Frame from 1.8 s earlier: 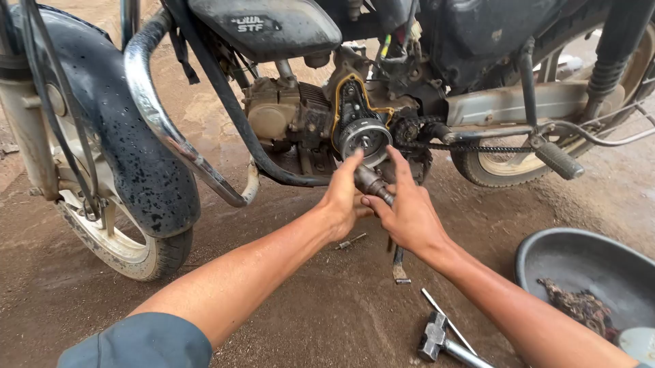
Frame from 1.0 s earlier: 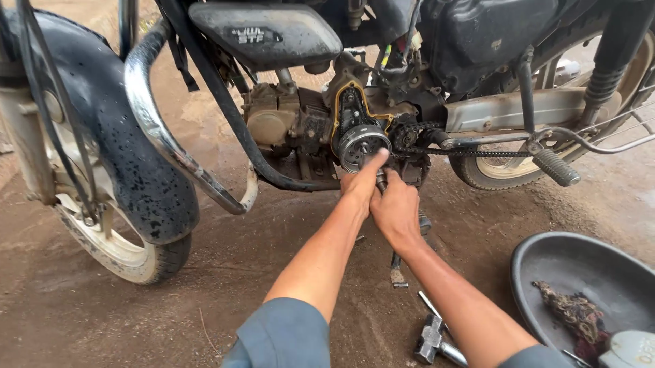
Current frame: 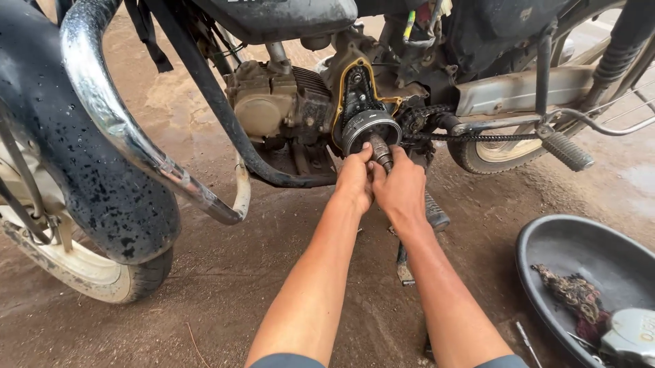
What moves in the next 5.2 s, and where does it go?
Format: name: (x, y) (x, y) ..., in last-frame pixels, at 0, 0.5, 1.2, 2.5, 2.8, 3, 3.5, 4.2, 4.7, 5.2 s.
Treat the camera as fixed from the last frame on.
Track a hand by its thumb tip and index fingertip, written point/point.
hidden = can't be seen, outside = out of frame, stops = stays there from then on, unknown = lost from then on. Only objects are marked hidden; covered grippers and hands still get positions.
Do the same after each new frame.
right hand: (376, 165)/(392, 149) (370, 162)/(387, 146) (370, 165)/(388, 145) (365, 157)/(386, 142) (370, 151)/(367, 160) (370, 160)/(391, 151) (366, 158)/(387, 146) (372, 148)/(370, 162) (366, 150)/(384, 145) (365, 146)/(388, 148)

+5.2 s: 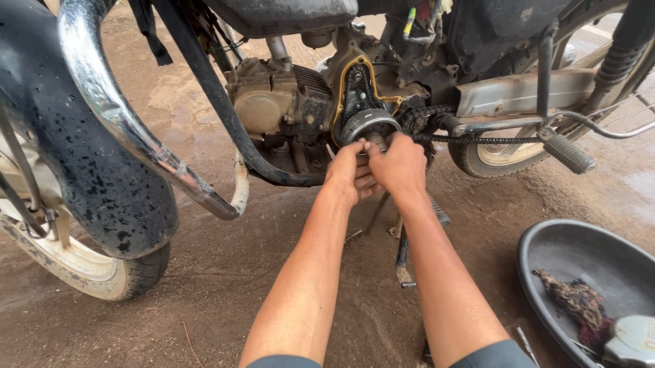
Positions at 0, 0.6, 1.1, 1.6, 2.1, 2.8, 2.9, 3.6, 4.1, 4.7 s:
metal socket tool with T-handle: (380, 146) (376, 145) (376, 145) (379, 143) (374, 143) (371, 144) (376, 146) (378, 146) (387, 142) (391, 163)
left hand: (362, 139)/(376, 158) (355, 116)/(371, 160) (358, 117)/(373, 166) (356, 116)/(374, 156) (355, 116)/(370, 158) (351, 111)/(375, 134) (354, 115)/(374, 146) (356, 114)/(383, 133) (366, 116)/(385, 152) (357, 193)/(354, 205)
right hand: (368, 141)/(391, 144) (364, 154)/(388, 150) (356, 156)/(386, 153) (357, 145)/(369, 156) (374, 152)/(380, 150) (368, 151)/(371, 146) (369, 147)/(376, 141) (380, 149)/(381, 144) (373, 151)/(389, 141) (408, 160)/(401, 161)

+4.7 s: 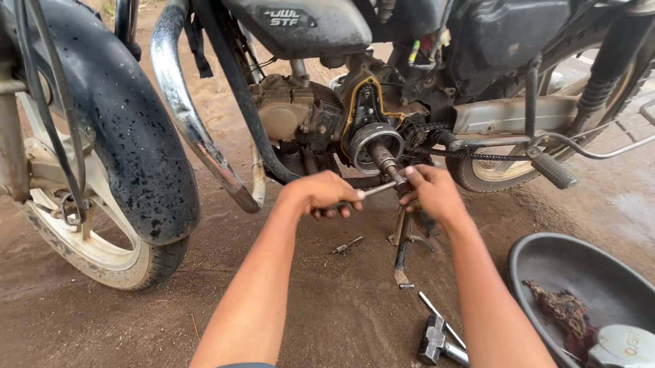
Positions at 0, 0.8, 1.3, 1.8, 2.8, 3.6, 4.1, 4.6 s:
metal socket tool with T-handle: (392, 172) (403, 180) (401, 173) (413, 166) (403, 172) (411, 179) (410, 177) (409, 173)
left hand: (361, 197)/(358, 209) (396, 138)/(395, 156) (371, 173)/(385, 181) (407, 137)/(415, 161) (357, 180)/(376, 198) (375, 138)/(392, 163) (374, 139)/(393, 163) (369, 141)/(392, 160)
right hand: (407, 170)/(402, 171) (417, 176)/(404, 183) (412, 169)/(409, 170) (404, 164)/(408, 157) (403, 186)/(405, 167) (384, 168)/(391, 175) (388, 167)/(393, 174) (386, 159)/(389, 174)

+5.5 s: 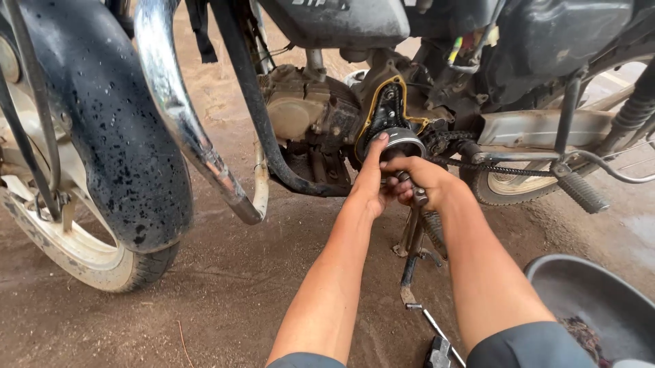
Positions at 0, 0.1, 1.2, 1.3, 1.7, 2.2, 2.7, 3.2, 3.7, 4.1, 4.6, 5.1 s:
metal socket tool with T-handle: (411, 184) (410, 182) (397, 166) (398, 165) (396, 166) (413, 212) (426, 222) (421, 213) (391, 224) (397, 218) (412, 208) (407, 214)
left hand: (381, 135)/(398, 168) (384, 138)/(401, 165) (380, 138)/(399, 164) (383, 137)/(393, 161) (381, 136)/(398, 156) (379, 169)/(400, 198) (458, 236)/(447, 207) (452, 225)/(439, 202) (390, 184)/(388, 191) (393, 199)/(388, 192) (322, 158)/(397, 169) (312, 154)/(405, 143)
right hand: (385, 165)/(389, 174) (386, 171)/(387, 178) (388, 176)/(405, 166) (391, 174)/(410, 165) (398, 175)/(407, 164) (395, 220)/(415, 202) (418, 230)/(431, 210) (412, 236)/(426, 208) (389, 240)/(386, 236) (395, 234)/(393, 233) (409, 225)/(413, 220) (405, 229)/(410, 222)

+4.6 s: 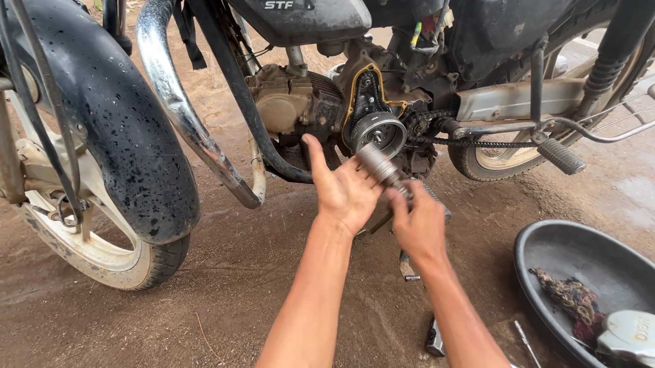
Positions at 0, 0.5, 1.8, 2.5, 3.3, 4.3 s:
metal socket tool with T-handle: (392, 179) (385, 183) (393, 181) (393, 157) stops
left hand: (303, 143)/(374, 147) (294, 140)/(375, 121) (381, 161)/(380, 156) (381, 149)/(389, 162) (379, 142)/(385, 152) (381, 139)/(379, 153)
right hand: (390, 195)/(394, 191) (384, 196)/(389, 191) (398, 198)/(406, 195) (384, 164)/(400, 156) (382, 156)/(394, 147) (380, 155)/(392, 154)

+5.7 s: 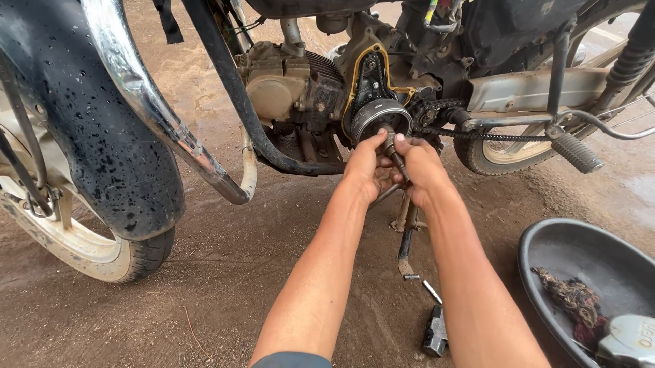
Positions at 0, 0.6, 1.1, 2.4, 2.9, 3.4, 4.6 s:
metal socket tool with T-handle: (396, 156) (391, 161) (397, 142) (398, 146) stops
left hand: (383, 129)/(392, 147) (369, 118)/(383, 145) (380, 137)/(399, 152) (383, 130)/(391, 148) (384, 132)/(387, 153) (382, 134)/(387, 156) (380, 137)/(390, 158)
right hand: (397, 135)/(388, 144) (390, 134)/(378, 161) (387, 145)/(401, 157) (387, 152)/(396, 147) (387, 157)/(401, 141) (390, 158)/(406, 136) (394, 156)/(406, 132)

